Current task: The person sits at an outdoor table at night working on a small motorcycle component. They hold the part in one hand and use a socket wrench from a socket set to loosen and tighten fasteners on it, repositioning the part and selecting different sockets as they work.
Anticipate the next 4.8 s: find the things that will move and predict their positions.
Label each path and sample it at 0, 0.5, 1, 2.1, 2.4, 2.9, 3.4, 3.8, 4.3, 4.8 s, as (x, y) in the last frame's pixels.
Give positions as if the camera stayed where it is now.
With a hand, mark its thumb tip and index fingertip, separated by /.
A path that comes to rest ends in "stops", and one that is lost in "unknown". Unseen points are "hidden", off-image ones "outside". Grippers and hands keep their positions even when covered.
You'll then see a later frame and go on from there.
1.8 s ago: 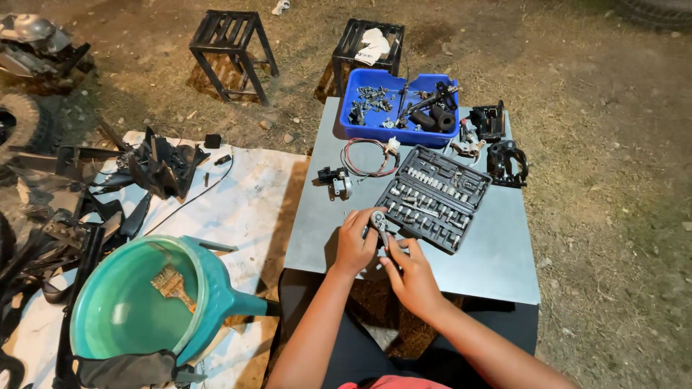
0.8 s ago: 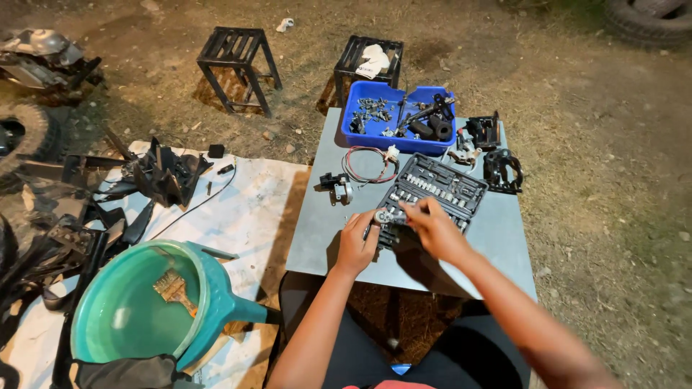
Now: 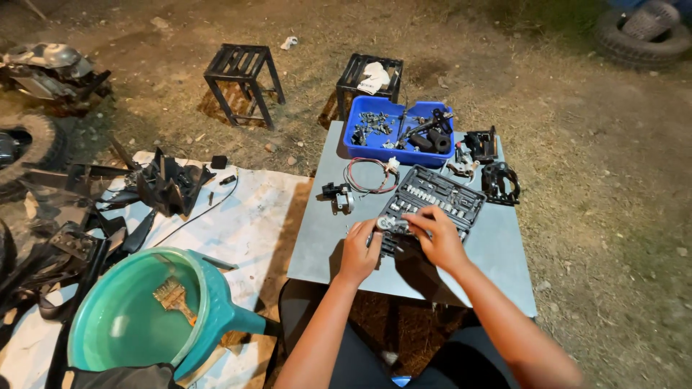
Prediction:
ratchet socket wrench: (404, 226) (389, 251) (401, 228) (398, 241) (406, 225) (400, 239) (394, 247) (405, 223) (400, 244) (393, 247)
right hand: (414, 227)/(408, 212) (385, 269)/(390, 253) (411, 236)/(399, 222) (403, 257)/(400, 239) (418, 232)/(403, 216) (407, 252)/(403, 233) (394, 268)/(393, 245) (414, 226)/(409, 210) (404, 257)/(410, 250) (391, 268)/(397, 260)

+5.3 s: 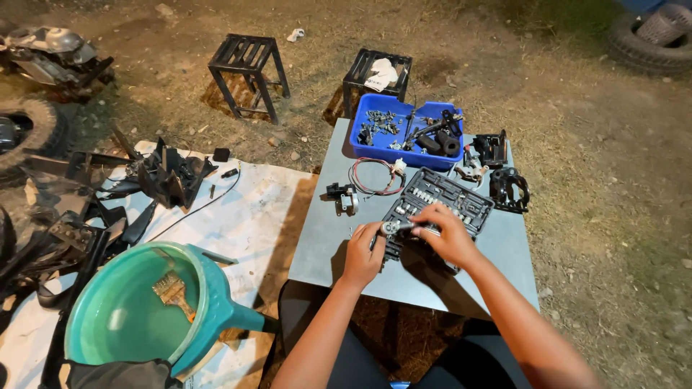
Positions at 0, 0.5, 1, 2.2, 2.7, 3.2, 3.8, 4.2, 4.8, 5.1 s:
ratchet socket wrench: (409, 227) (411, 231) (397, 252) (402, 242) (410, 225) (405, 246) (412, 236) (407, 243) (408, 233) (392, 253)
right hand: (416, 232)/(413, 221) (416, 237)/(414, 225) (393, 269)/(404, 264) (403, 255)/(410, 245) (414, 231)/(410, 219) (404, 259)/(410, 250) (416, 241)/(415, 232) (410, 251)/(411, 241) (413, 238)/(408, 226) (392, 271)/(395, 252)

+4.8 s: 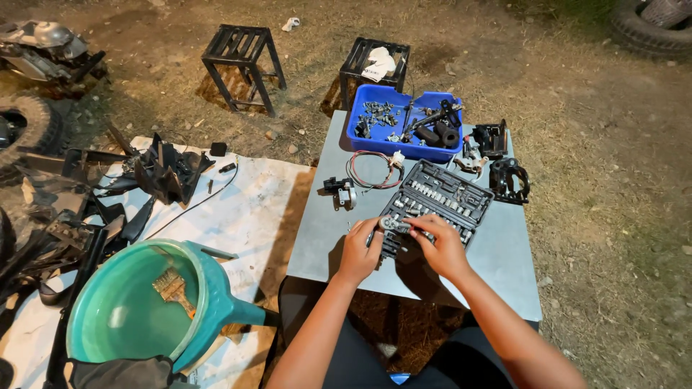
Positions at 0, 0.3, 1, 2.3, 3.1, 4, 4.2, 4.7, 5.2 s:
ratchet socket wrench: (407, 227) (391, 247) (392, 247) (406, 244) (404, 236) (395, 252) (410, 236) (394, 251) (408, 235)
right hand: (412, 232)/(407, 220) (391, 265)/(394, 246) (388, 266)/(394, 256) (409, 257)/(409, 243) (412, 248)/(408, 234) (392, 271)/(397, 264) (419, 243)/(418, 229) (392, 270)/(397, 262) (414, 246)/(412, 235)

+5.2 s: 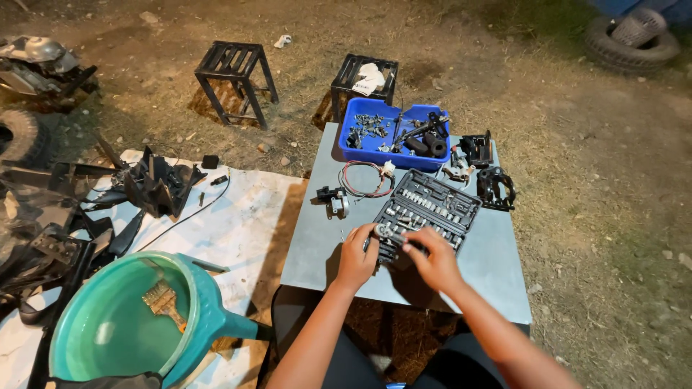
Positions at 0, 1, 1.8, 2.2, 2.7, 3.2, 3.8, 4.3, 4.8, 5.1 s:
ratchet socket wrench: (400, 239) (396, 244) (403, 234) (389, 247) (401, 228) (404, 238) (394, 251) (402, 246) (410, 225) (396, 250)
right hand: (406, 249)/(404, 238) (399, 257)/(403, 249) (410, 239)/(410, 228) (384, 268)/(388, 252) (406, 233)/(399, 219) (411, 243)/(409, 226) (393, 271)/(396, 251) (409, 261)/(409, 244) (418, 229)/(408, 216) (400, 269)/(398, 254)

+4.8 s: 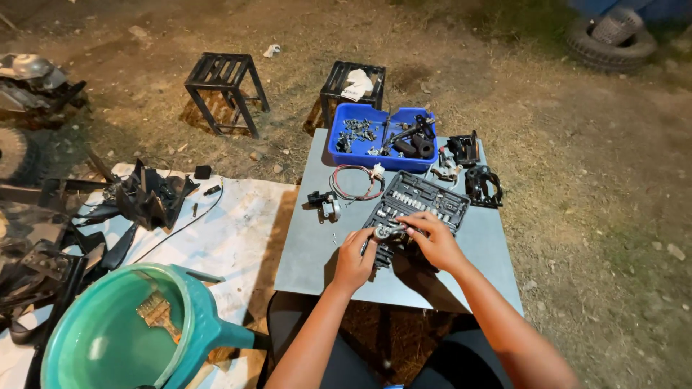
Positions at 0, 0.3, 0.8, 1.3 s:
ratchet socket wrench: (400, 228) (388, 253) (400, 229) (403, 241)
right hand: (408, 231)/(398, 219) (392, 272)/(390, 256) (409, 233)/(405, 220) (412, 249)/(411, 240)

